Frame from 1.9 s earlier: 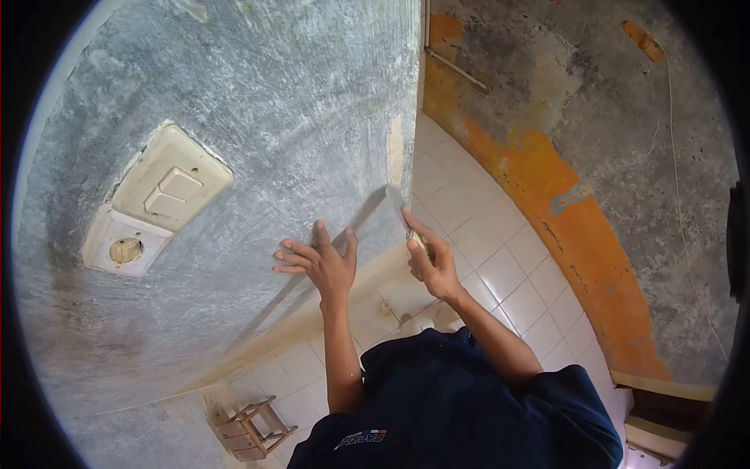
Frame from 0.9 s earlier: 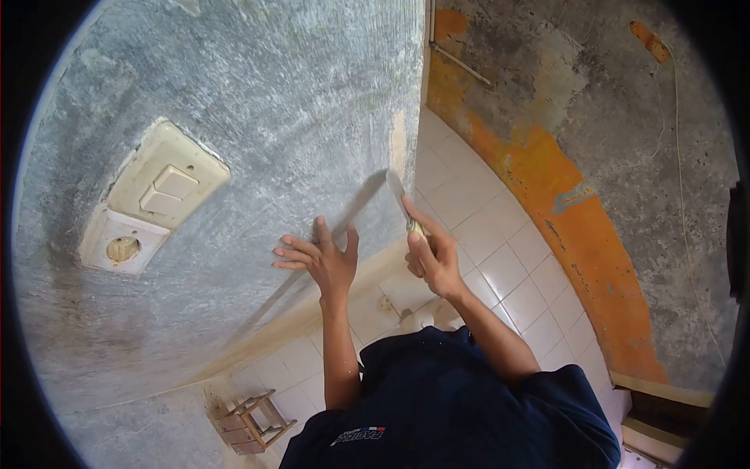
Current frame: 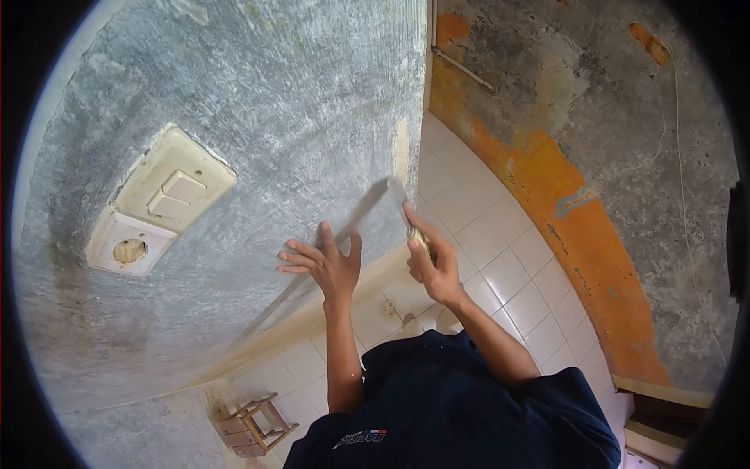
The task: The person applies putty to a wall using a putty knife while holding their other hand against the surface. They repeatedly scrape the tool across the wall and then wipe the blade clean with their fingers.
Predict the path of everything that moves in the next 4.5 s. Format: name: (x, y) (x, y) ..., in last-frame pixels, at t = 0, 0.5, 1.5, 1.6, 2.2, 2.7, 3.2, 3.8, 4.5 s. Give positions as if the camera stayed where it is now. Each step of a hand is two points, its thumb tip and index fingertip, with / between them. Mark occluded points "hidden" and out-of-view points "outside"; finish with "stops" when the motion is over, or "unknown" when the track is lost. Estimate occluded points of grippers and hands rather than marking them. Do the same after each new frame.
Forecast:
right hand: (410, 245)/(405, 215) (409, 248)/(406, 219) (405, 245)/(406, 210) (406, 245)/(407, 213) (409, 243)/(407, 213) (411, 239)/(410, 207) (413, 235)/(412, 203) (413, 239)/(412, 207) (412, 235)/(413, 200)

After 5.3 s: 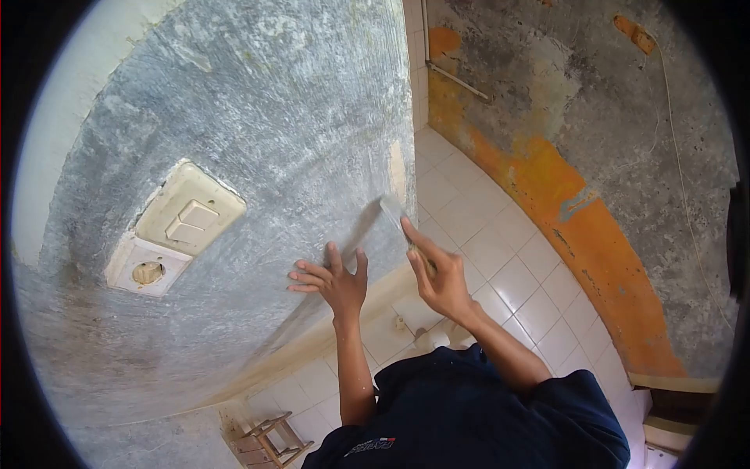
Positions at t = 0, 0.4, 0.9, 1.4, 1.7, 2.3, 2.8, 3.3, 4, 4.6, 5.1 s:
metal putty knife: (404, 229) (403, 231) (405, 217) (405, 224) (404, 225) (405, 222) (407, 196) (406, 212) (405, 202) (406, 215) (408, 229)
right hand: (410, 250)/(406, 216) (410, 251)/(406, 219) (411, 247)/(407, 211) (410, 245)/(406, 210) (411, 248)/(407, 209) (413, 244)/(408, 206) (412, 232)/(409, 190) (411, 237)/(408, 197) (410, 235)/(409, 194) (412, 245)/(410, 209) (413, 247)/(410, 215)

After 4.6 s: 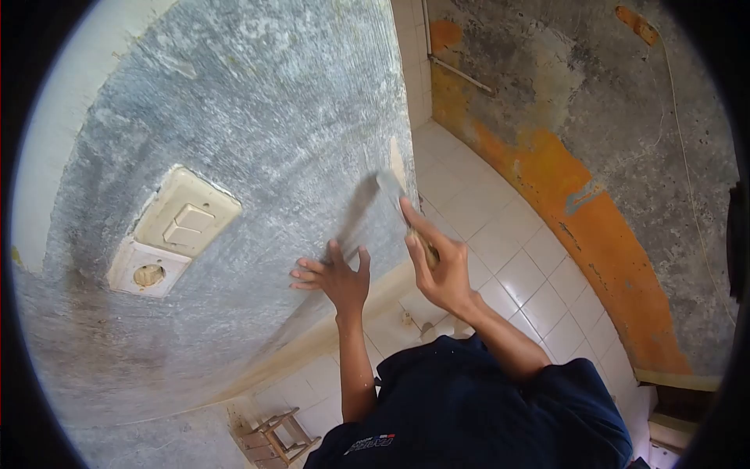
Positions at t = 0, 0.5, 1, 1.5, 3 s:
metal putty knife: (404, 211) (407, 225) (406, 219) (409, 227) (404, 204)

